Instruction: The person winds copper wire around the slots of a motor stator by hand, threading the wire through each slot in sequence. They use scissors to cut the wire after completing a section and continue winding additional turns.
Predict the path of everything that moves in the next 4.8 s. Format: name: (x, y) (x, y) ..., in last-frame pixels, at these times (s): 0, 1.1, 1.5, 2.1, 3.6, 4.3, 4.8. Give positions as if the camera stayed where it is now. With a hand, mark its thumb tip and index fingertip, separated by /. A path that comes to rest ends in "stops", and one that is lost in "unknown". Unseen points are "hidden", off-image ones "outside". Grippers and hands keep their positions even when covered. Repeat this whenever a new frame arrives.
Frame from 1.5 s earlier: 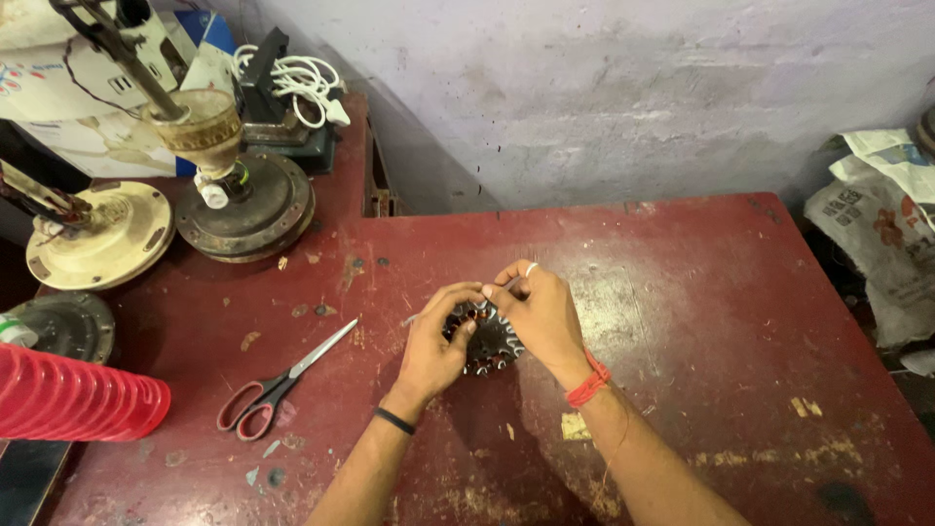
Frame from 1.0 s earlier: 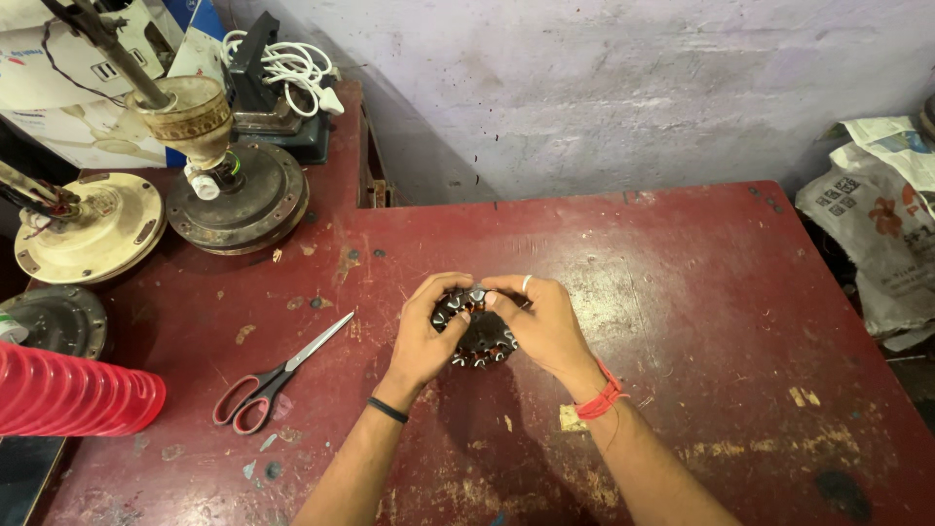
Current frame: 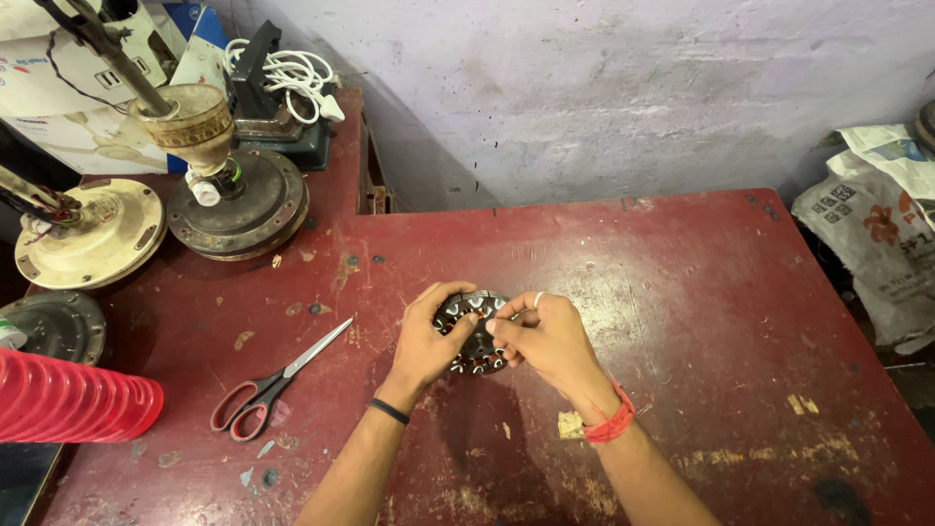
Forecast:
left hand: (473, 316)/(471, 289) (463, 314)/(478, 303) (464, 319)/(469, 292) (457, 319)/(471, 288) (457, 326)/(467, 290) (462, 345)/(473, 302) (451, 330)/(467, 281)
right hand: (493, 326)/(496, 322) (490, 328)/(488, 330) (499, 412)/(491, 407) (512, 316)/(521, 277) (480, 328)/(487, 328) (505, 302)/(501, 292) (482, 286)/(480, 280)

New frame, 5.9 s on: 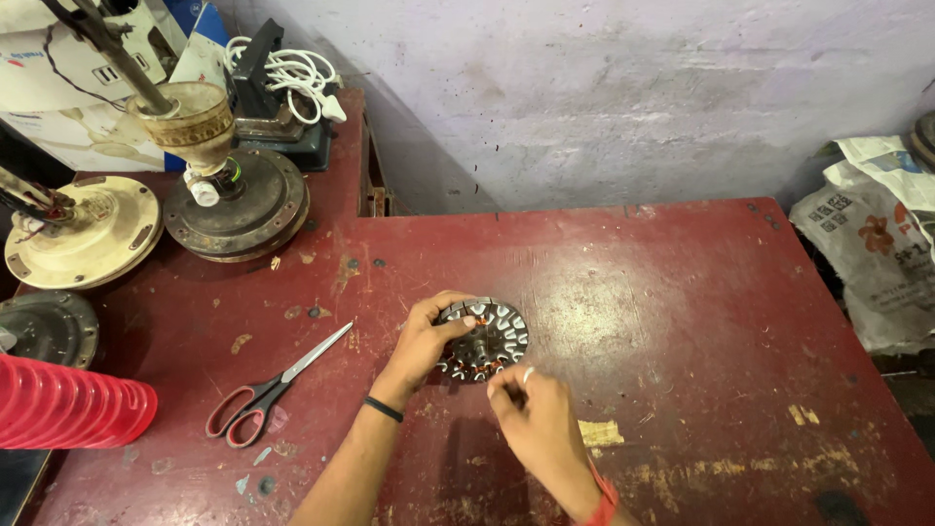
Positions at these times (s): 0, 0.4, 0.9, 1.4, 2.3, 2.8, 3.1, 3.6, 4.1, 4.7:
round metal motor stator: (481, 340) (478, 339) (480, 325) (484, 309) stops
thin copper wire: hidden hidden (482, 423) (486, 405) (487, 407) (490, 407) (490, 399) (482, 385) stops
left hand: (472, 322)/(481, 305) (476, 324)/(471, 295) (475, 310)/(473, 284) (468, 285)/(474, 267) (463, 278)/(470, 263) (457, 278)/(467, 263) (401, 262)/(450, 252) (409, 257)/(450, 249) (451, 272)/(465, 257) (450, 272)/(464, 263)
right hand: (498, 392)/(493, 393) (510, 413)/(511, 400) (485, 308)/(485, 292) (491, 292)/(492, 283) (483, 285)/(483, 279) stops

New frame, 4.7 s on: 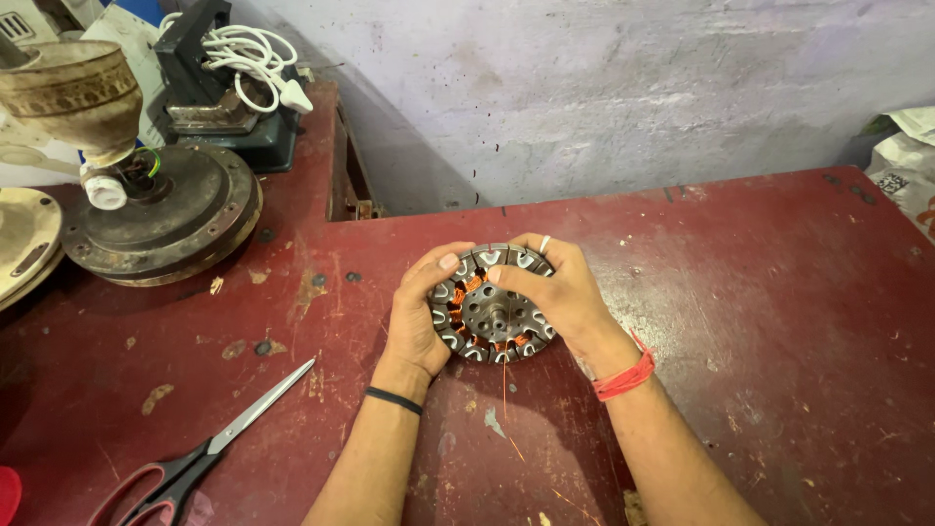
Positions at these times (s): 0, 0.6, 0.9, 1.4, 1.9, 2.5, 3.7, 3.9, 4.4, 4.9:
thin copper wire: (507, 424) (510, 437) (510, 439) hidden hidden (567, 421) (554, 424) (555, 423) (513, 314) (479, 327)
left hand: (450, 259)/(469, 247) (458, 261)/(475, 249) (486, 253)/(490, 249) (516, 279)/(491, 254) (511, 285)/(496, 249) (485, 255)/(501, 244) (500, 270)/(503, 260) (503, 275)/(504, 264) stops
right hand: (496, 274)/(496, 266) (513, 272)/(528, 243) (492, 307)/(520, 308) (526, 351)/(520, 352) (521, 290)/(511, 297) (517, 226)/(520, 225) (532, 279)/(534, 268) (537, 298)/(539, 286) (515, 345)/(523, 352) (385, 473)/(389, 464)

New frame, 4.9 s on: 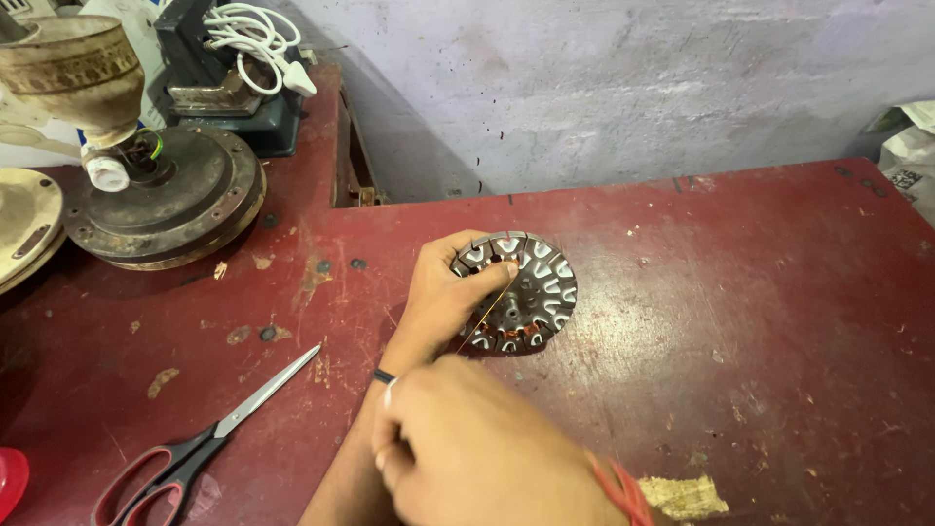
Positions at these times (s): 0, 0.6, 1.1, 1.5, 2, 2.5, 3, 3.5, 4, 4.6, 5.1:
left hand: (513, 269)/(513, 255) (508, 262)/(499, 259) (494, 256)/(496, 254) (493, 257)/(495, 258) (495, 259)/(499, 246) (505, 258)/(509, 250) (511, 262)/(512, 251) (513, 262)/(510, 251) (510, 262)/(504, 261) (505, 261)/(501, 243) (502, 265)/(520, 231)
right hand: (393, 454)/(396, 445) (450, 381)/(461, 356) (513, 268)/(512, 254) (515, 268)/(511, 255) (514, 260)/(509, 253) (521, 260)/(517, 253) (529, 258)/(520, 252) (529, 256)/(521, 255) (523, 255)/(516, 256) (540, 242)/(560, 214) (516, 297)/(532, 307)

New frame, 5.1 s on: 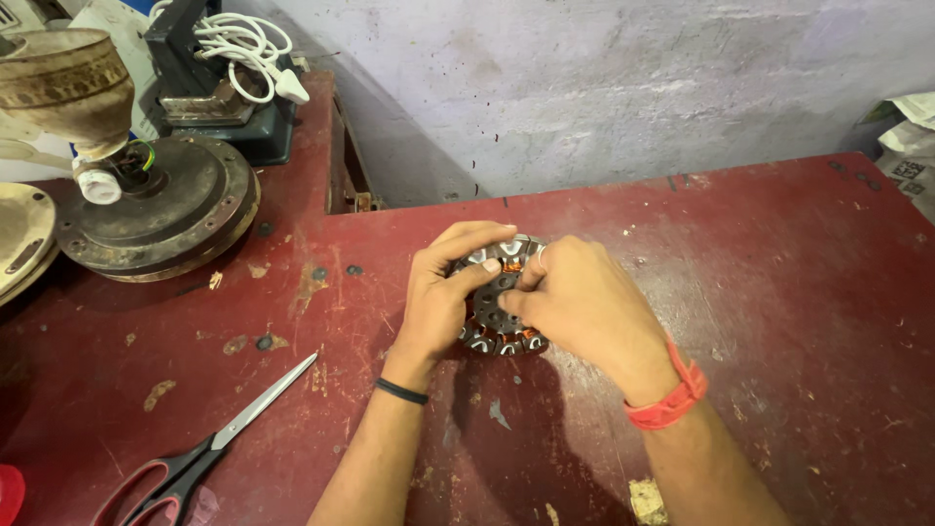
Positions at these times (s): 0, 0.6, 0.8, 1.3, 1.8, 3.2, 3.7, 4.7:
round metal motor stator: (507, 295) (511, 294) (513, 295) (493, 295) (459, 287) (476, 288) stops
thin copper wire: hidden hidden hidden (440, 420) hidden hidden hidden (539, 387)
left hand: (493, 269)/(510, 234) (482, 282)/(517, 270) (484, 281)/(517, 272) (454, 273)/(476, 269) (375, 257)/(385, 267) (445, 261)/(477, 260) (448, 267)/(475, 274) (451, 249)/(481, 227)
right hand: (508, 301)/(525, 311) (539, 443)/(547, 445) outside/(647, 504) outside/(512, 518) (471, 381)/(493, 374) (493, 324)/(505, 331) (497, 299)/(496, 304) (493, 225)/(490, 218)

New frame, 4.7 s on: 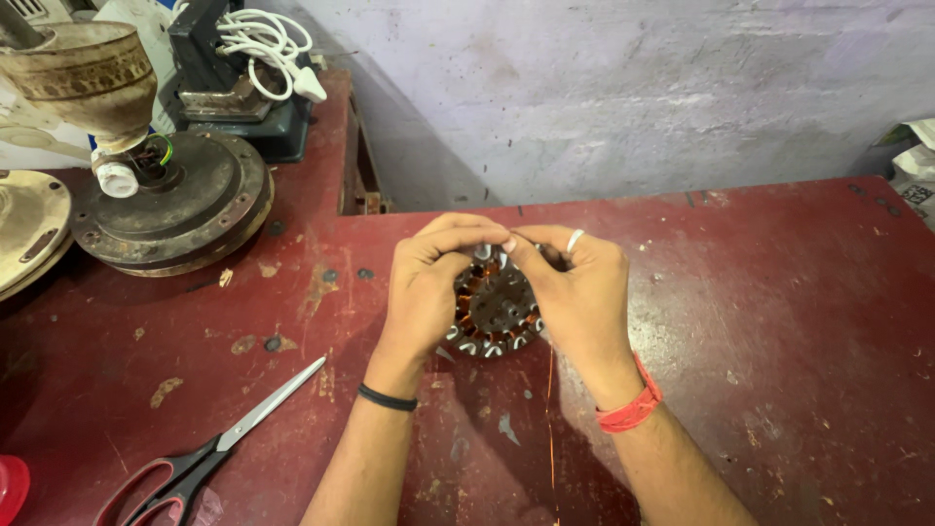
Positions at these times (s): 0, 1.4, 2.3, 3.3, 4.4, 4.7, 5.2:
thin copper wire: (551, 406) (517, 402) (551, 409) (546, 410) (517, 413) (520, 412) (531, 411)
left hand: (467, 260)/(498, 239) (461, 234)/(460, 242) (473, 220)/(479, 231) (479, 247)/(493, 236) (476, 228)/(497, 233) (464, 221)/(494, 243) (471, 242)/(486, 262)
right hand: (511, 238)/(508, 231) (486, 290)/(484, 278) (522, 238)/(519, 224) (529, 240)/(530, 233) (508, 274)/(502, 253) (501, 269)/(500, 250) (513, 280)/(512, 275)

